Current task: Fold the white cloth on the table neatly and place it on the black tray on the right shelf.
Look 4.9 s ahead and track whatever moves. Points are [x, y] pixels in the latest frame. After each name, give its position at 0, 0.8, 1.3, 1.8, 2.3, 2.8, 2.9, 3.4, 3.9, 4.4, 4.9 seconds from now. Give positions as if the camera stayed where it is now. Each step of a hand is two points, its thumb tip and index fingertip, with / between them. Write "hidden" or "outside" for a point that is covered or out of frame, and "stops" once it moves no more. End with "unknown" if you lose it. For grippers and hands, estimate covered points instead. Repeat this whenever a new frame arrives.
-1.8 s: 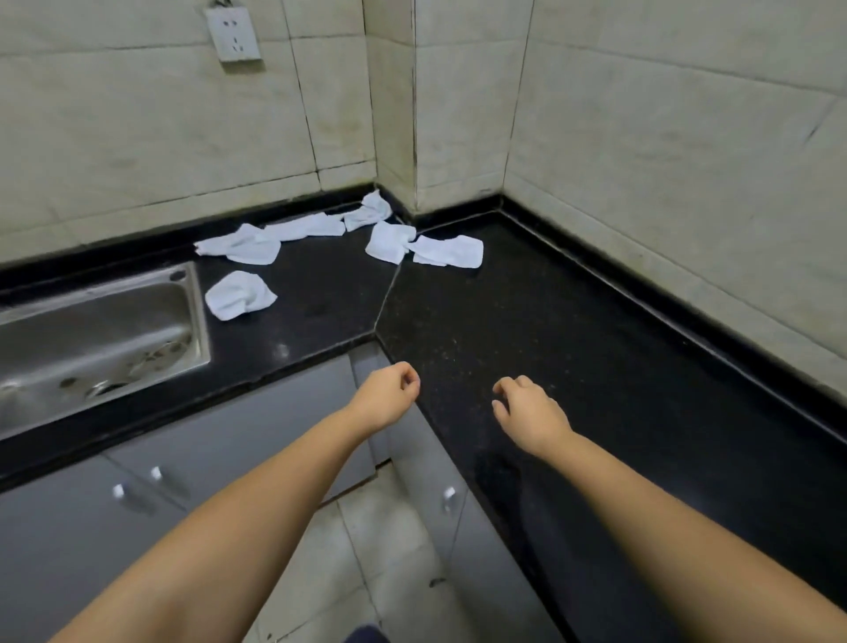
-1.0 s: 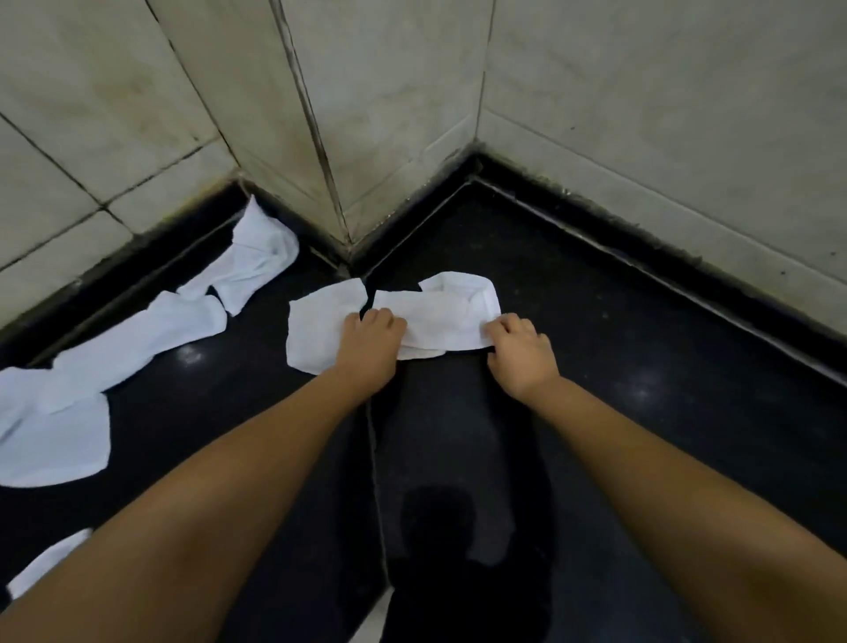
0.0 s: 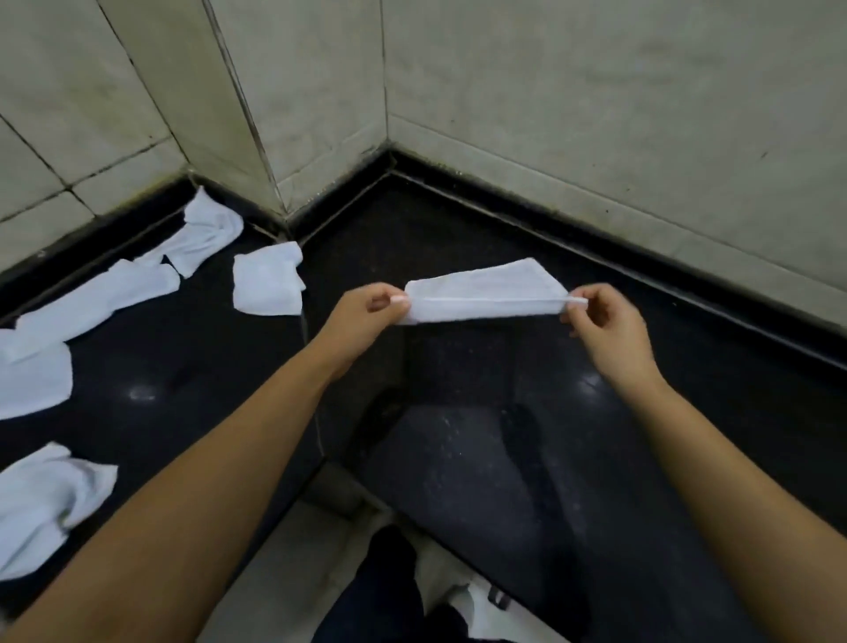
white cloth: [486, 293] [472, 384] [484, 378] [479, 347] [448, 317] [442, 375] [442, 367] [439, 364] [438, 369] [439, 373] [483, 381]
left hand: [405, 304]/[412, 305] [403, 349]/[402, 352] [408, 393]/[376, 364] [420, 325]/[418, 329] [407, 339]/[414, 337] [407, 372]/[411, 371] [406, 347]/[409, 347] [407, 341]/[392, 351] [409, 379]/[402, 401] [408, 354]/[394, 352] [451, 359]/[445, 346]
right hand: [567, 302]/[563, 305] [537, 351]/[531, 355] [398, 361]/[401, 345] [468, 297]/[462, 287] [483, 330]/[484, 327] [472, 374]/[477, 373] [469, 348]/[474, 352] [466, 338]/[476, 346] [469, 371]/[476, 373] [468, 357]/[474, 357] [511, 371]/[507, 363]

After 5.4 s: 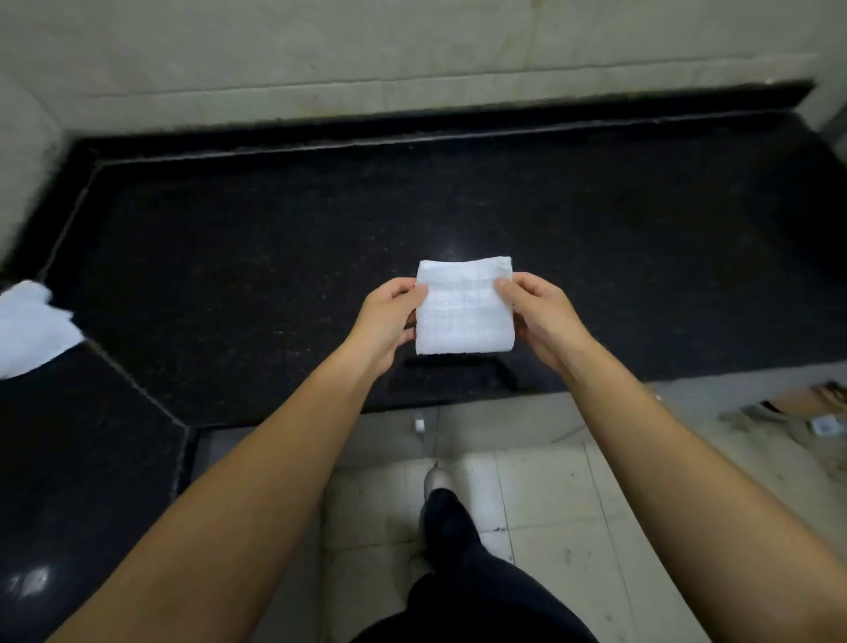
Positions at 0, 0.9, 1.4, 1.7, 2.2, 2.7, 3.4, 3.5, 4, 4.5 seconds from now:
white cloth: [464, 306] outside outside outside outside outside hidden hidden hidden hidden
left hand: [424, 288]/[434, 288] outside outside outside outside outside outside outside [505, 528]/[487, 522] [186, 500]/[187, 491]
right hand: [498, 282]/[487, 288] outside outside outside outside outside outside outside/[815, 386] [506, 455]/[474, 442] [226, 428]/[224, 424]

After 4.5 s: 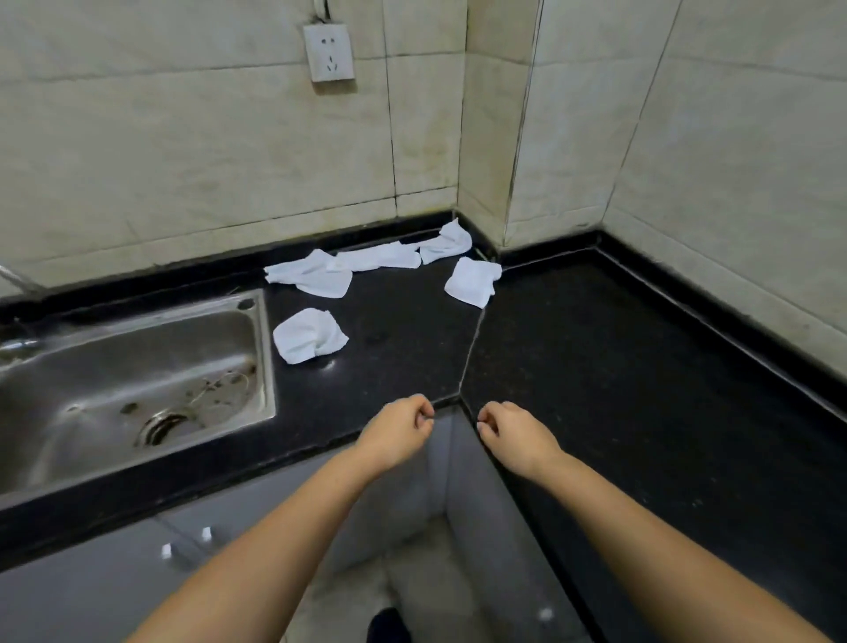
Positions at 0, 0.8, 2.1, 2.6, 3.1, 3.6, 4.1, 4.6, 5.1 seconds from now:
white cloth: [472, 281] [472, 273] [449, 268] [419, 305] [420, 327] [409, 327] [410, 333] [408, 310] [407, 261]
left hand: [427, 418]/[431, 417] [455, 293]/[462, 290] [401, 247]/[405, 252] [380, 329]/[380, 332] [376, 314]/[375, 319] [377, 318]/[363, 314] [383, 335]/[367, 324] [379, 307]/[373, 307] [395, 287]/[399, 282]
right hand: [478, 419]/[478, 417] [476, 301]/[477, 295] [500, 222]/[492, 225] [479, 329]/[478, 335] [468, 316]/[468, 319] [436, 302]/[442, 290] [389, 314]/[390, 308] [394, 285]/[394, 282] [437, 287]/[430, 278]

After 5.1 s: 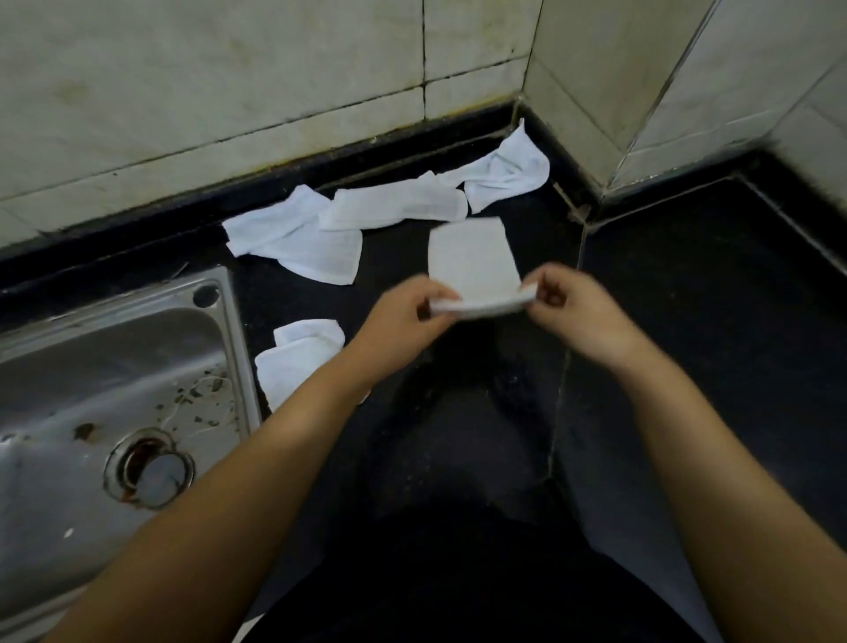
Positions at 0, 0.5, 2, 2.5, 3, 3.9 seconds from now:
white cloth: [475, 268] [477, 338] [476, 331] [552, 375] outside hidden
left hand: [452, 313]/[459, 303] [451, 336]/[452, 334] [446, 317]/[436, 320] [522, 358]/[529, 356] outside unknown
right hand: [525, 310]/[515, 297] [508, 340]/[517, 350] [507, 320]/[511, 322] [591, 379]/[586, 369] outside unknown

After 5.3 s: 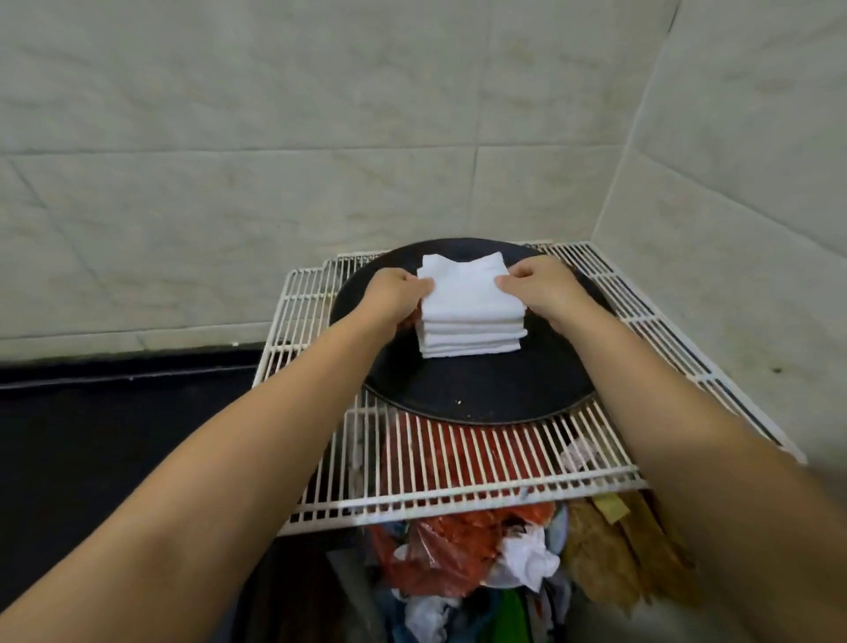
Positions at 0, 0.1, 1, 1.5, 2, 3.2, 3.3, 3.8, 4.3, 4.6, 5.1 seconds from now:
left hand: [429, 285]/[418, 294] [430, 291]/[416, 300] outside unknown
right hand: [497, 280]/[499, 294] [496, 286]/[498, 297] outside outside unknown

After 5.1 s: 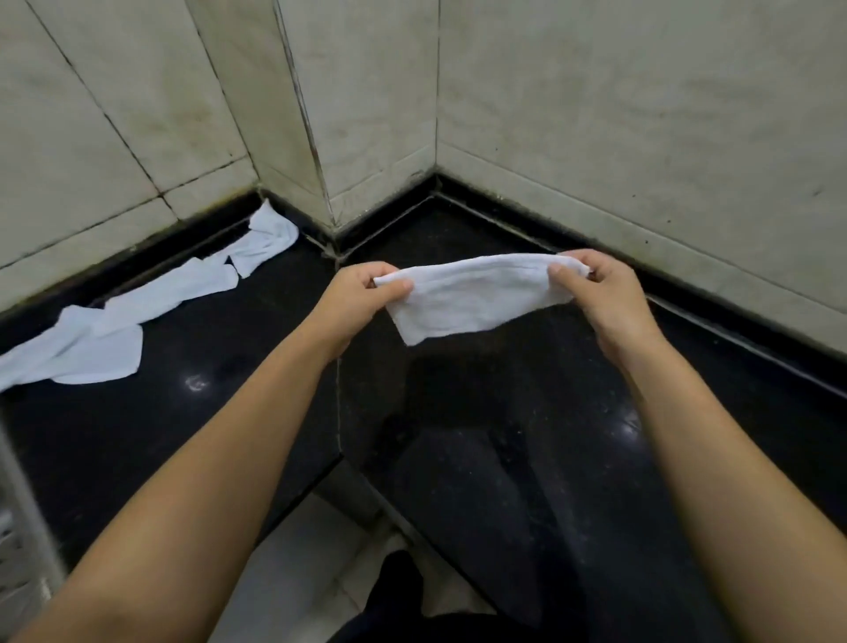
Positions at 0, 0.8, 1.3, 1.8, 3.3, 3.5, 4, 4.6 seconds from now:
white cloth: [476, 294] [452, 410] [462, 403] [424, 318] [431, 386] [430, 389] [458, 416] outside
left hand: [409, 284]/[412, 290] [391, 381]/[390, 383] [392, 436]/[358, 420] [393, 279]/[402, 291] [399, 359]/[383, 362] [407, 381]/[389, 376] [427, 411]/[425, 396] outside
right hand: [551, 266]/[546, 266] [508, 376]/[506, 381] [379, 391]/[378, 372] [451, 263]/[448, 261] [464, 363]/[480, 360] [463, 380]/[475, 381] [483, 402]/[476, 394] outside

